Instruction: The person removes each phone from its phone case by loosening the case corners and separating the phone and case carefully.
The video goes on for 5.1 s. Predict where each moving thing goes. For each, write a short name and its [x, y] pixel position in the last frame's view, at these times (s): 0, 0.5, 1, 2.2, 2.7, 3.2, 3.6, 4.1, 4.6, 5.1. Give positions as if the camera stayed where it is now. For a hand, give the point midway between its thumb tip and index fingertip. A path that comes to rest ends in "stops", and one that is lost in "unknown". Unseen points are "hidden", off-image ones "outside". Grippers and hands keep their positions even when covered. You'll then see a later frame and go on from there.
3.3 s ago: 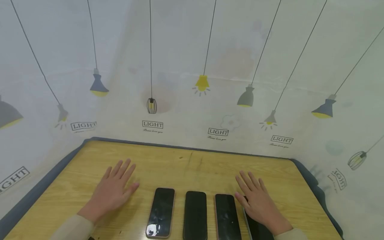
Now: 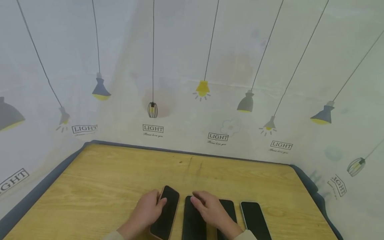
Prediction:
white-edged smartphone: [166, 213] [169, 210] [174, 207] [177, 205] [174, 202] [176, 201] [176, 201] [176, 200] [172, 195] [170, 191]
pink phone case: [166, 214] [169, 211] [174, 208] [177, 206] [174, 203] [176, 202] [176, 202] [176, 201] [172, 196] [170, 192]
left hand: [166, 196] [168, 193] [171, 191] [173, 209] [170, 205] [171, 206] [171, 203] [170, 203] [166, 198] [162, 195]
right hand: [192, 191] [189, 186] [187, 184] [190, 181] [186, 177] [191, 177] [194, 178] [192, 176] [184, 177] [173, 206]

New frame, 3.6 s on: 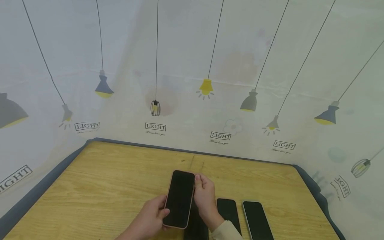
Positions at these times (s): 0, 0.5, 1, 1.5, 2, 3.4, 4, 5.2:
white-edged smartphone: [179, 199] [179, 199] [175, 193] [172, 190] [172, 190] [173, 192] [169, 188] [170, 188]
pink phone case: [179, 201] [179, 200] [175, 195] [172, 191] [172, 192] [173, 194] [169, 190] [169, 190]
left hand: [173, 202] [172, 202] [168, 197] [165, 193] stops
right hand: [197, 177] [194, 175] [187, 176] [176, 205] [174, 208] [171, 210] [174, 207] [173, 207]

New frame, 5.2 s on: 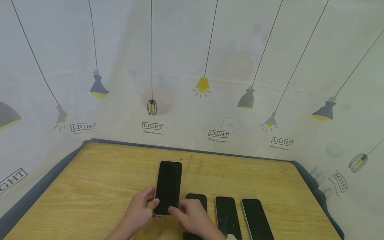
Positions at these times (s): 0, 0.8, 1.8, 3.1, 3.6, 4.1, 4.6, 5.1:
white-edged smartphone: [168, 188] [166, 187] [175, 180] [186, 173] [183, 176] [181, 178] [180, 176] [179, 175]
pink phone case: [167, 189] [166, 189] [158, 189] stops
left hand: [163, 194] [162, 194] [157, 193] [154, 195] stops
right hand: [171, 207] [176, 205] [184, 196] [191, 183] [187, 185] [186, 186] stops

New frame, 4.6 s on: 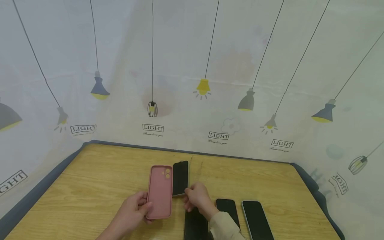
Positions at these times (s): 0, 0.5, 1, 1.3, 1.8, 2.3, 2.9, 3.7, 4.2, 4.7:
pink phone case: [160, 192] [159, 192] [159, 192] [159, 193] [159, 198] [157, 206] [156, 212] stops
left hand: [155, 198] [154, 197] [154, 197] [154, 197] [155, 202] [153, 208] [150, 215] [147, 221] [159, 214] [182, 214]
right hand: [186, 189] [186, 191] [188, 190] [188, 186] [192, 188] [196, 189] [199, 190] [201, 190] [203, 190] [209, 189]

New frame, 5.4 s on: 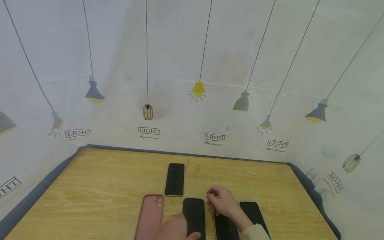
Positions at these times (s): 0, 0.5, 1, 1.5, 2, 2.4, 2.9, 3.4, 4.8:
left hand: [191, 225] [194, 228] [193, 224] [191, 222] [184, 222] [184, 219] [183, 215] [185, 214] [182, 219]
right hand: [206, 191] [207, 192] [207, 191] [209, 191] [207, 191] [204, 192] [197, 192] [197, 188] [199, 197]

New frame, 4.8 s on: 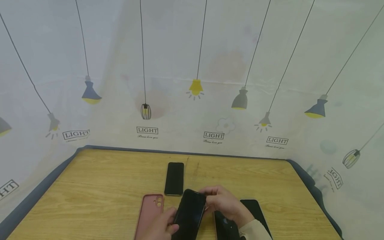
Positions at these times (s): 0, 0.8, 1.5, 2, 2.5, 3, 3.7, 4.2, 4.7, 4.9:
smartphone in black case: [189, 215] [190, 216] [189, 215] [188, 214] [187, 211] [187, 208] [186, 203] stops
left hand: [181, 218] [181, 218] [181, 218] [178, 218] [180, 207] [182, 203] [181, 199] stops
right hand: [199, 196] [201, 198] [202, 198] [201, 196] [198, 194] [194, 201] [191, 210] [189, 214] stops

